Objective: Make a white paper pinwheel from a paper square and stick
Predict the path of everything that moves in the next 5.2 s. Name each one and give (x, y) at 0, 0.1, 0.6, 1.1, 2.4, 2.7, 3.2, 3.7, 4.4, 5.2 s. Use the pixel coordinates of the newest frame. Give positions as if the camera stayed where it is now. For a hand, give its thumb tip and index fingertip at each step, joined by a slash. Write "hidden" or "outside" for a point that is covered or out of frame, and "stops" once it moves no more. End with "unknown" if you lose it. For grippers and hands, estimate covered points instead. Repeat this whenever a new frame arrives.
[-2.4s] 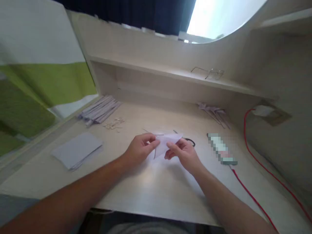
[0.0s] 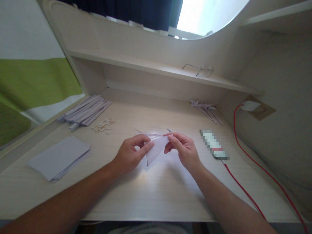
folded white paper triangle: (156, 148) (156, 148) (156, 148) (155, 149) (158, 150) (160, 146) (162, 146) (164, 149) (163, 155) (161, 154)
left hand: (153, 144)/(152, 147) (153, 143)/(152, 147) (153, 143)/(153, 148) (152, 142)/(151, 148) (155, 146)/(152, 155) (154, 142)/(152, 152) (157, 150)/(154, 160) (157, 152)/(154, 163) (158, 156)/(151, 165) (156, 152)/(149, 162)
right hand: (169, 136)/(163, 138) (170, 135)/(163, 137) (169, 135)/(163, 138) (169, 136)/(165, 137) (169, 136)/(166, 139) (164, 140)/(163, 151) (165, 140)/(170, 151) (165, 140)/(169, 150) (168, 138)/(170, 146) (165, 140)/(171, 152)

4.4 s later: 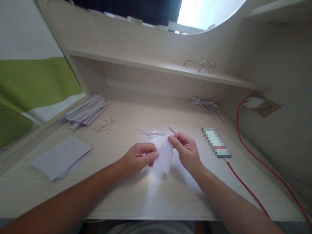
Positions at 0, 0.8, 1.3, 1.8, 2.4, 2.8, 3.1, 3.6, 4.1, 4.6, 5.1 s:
folded white paper triangle: (164, 155) (163, 153) (158, 159) (159, 155) (160, 144) (158, 139) (156, 137) (153, 135) (152, 131) (160, 150) (159, 151)
left hand: (159, 155)/(153, 164) (157, 152)/(150, 161) (154, 152)/(149, 159) (155, 145)/(151, 154) (155, 141)/(153, 149) (152, 137)/(149, 146) (150, 136)/(148, 144) (148, 133)/(146, 140) (146, 131)/(144, 139) (156, 143)/(150, 152) (155, 145)/(151, 152)
right hand: (170, 137)/(171, 145) (167, 139)/(173, 151) (168, 139)/(170, 148) (168, 136)/(170, 148) (163, 141)/(163, 156) (158, 146)/(161, 159) (157, 146)/(159, 159) (157, 147)/(159, 158) (157, 150)/(160, 159) (163, 142)/(165, 153) (170, 135)/(169, 145)

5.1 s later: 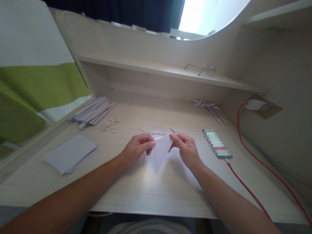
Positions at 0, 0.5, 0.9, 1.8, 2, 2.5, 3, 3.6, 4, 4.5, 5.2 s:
folded white paper triangle: (160, 150) (152, 142) (155, 131) (153, 132) (152, 132) (152, 132) (151, 138) (145, 132) (140, 127) (148, 133) (148, 135)
left hand: (157, 143)/(152, 151) (150, 132)/(149, 136) (151, 135)/(147, 140) (149, 133)/(148, 144) (152, 134)/(149, 146) (155, 136)/(152, 148) (159, 147)/(157, 147) (152, 136)/(147, 147) (149, 130)/(149, 140) (156, 140)/(155, 143) (156, 141)/(155, 147)
right hand: (171, 134)/(169, 144) (163, 142)/(163, 151) (168, 135)/(165, 143) (158, 147)/(161, 156) (157, 148)/(160, 156) (157, 151)/(159, 159) (160, 152)/(161, 160) (173, 140)/(171, 143) (185, 142)/(186, 144) (155, 147)/(157, 153) (163, 146)/(164, 152)

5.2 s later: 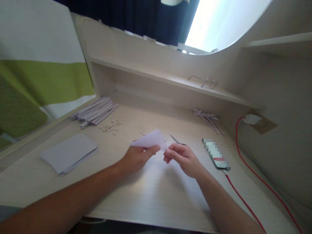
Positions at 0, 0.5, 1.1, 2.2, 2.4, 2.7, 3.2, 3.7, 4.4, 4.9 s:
folded white paper triangle: (151, 140) (147, 140) (147, 140) (153, 152) (153, 152) (153, 150) (147, 141) (144, 137) stops
black-handled scissors: (176, 141) (181, 146) (185, 145) (181, 149) (183, 148) (182, 149) (179, 150) (172, 159) (171, 156) (170, 155)
left hand: (159, 147)/(157, 153) (157, 144)/(152, 153) (157, 144)/(151, 156) (163, 158)/(159, 161) (163, 160)/(157, 165) (163, 157)/(159, 163) (159, 149)/(151, 159) (156, 144)/(149, 157) (157, 144)/(150, 160) (158, 144)/(152, 159)
right hand: (166, 152)/(166, 159) (182, 148)/(186, 151) (186, 148)/(186, 150) (169, 162)/(174, 158) (169, 162)/(174, 158) (168, 162)/(174, 159) (168, 163)/(175, 161) (165, 181)/(170, 175) stops

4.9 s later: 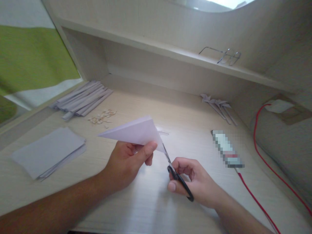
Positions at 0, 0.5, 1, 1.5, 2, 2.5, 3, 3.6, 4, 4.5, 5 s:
folded white paper triangle: (139, 132) (138, 132) (138, 132) (138, 133) (143, 139) (144, 140) (146, 135) (146, 135) (146, 135) (151, 141) (152, 141)
left hand: (156, 143)/(149, 163) (156, 143)/(147, 163) (155, 142)/(149, 159) (155, 142)/(148, 157) (159, 149)/(149, 163) (160, 150)/(151, 161) (153, 141)/(146, 161) (154, 141)/(146, 163) (154, 140)/(147, 162) (159, 147)/(149, 167) (160, 147)/(149, 168)
right hand: (163, 191)/(173, 181) (164, 189)/(174, 180) (164, 187)/(176, 181) (164, 185)/(177, 180) (164, 188)/(176, 180) (164, 185)/(176, 179) (165, 181)/(176, 177) (165, 182)/(176, 177) (165, 178)/(177, 177) (166, 182)/(175, 175) (166, 176)/(177, 175)

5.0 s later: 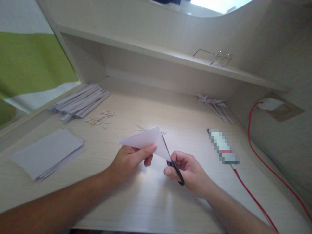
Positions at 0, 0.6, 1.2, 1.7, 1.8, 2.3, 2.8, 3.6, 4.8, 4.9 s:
folded white paper triangle: (149, 140) (152, 146) (164, 169) (161, 165) (157, 162) (150, 157) (151, 159) (150, 160) (153, 168) (153, 167)
black-handled scissors: (172, 161) (184, 146) (182, 153) (181, 151) (179, 153) (171, 160) (170, 165) stops
left hand: (156, 145)/(146, 165) (159, 153)/(149, 167) (158, 146)/(152, 167) (164, 153)/(163, 162) (163, 151)/(163, 160) (155, 143)/(151, 152) (157, 146)/(151, 156) (155, 143)/(149, 155) (160, 151)/(154, 164) (161, 150)/(153, 164)
right hand: (162, 172)/(173, 171) (172, 153)/(174, 155) (168, 167)/(173, 165) (167, 163)/(172, 165) (166, 166)/(169, 166) (163, 175)/(166, 173) (161, 180)/(171, 182) (160, 177)/(174, 182) (160, 176)/(171, 180) (160, 176)/(172, 181)

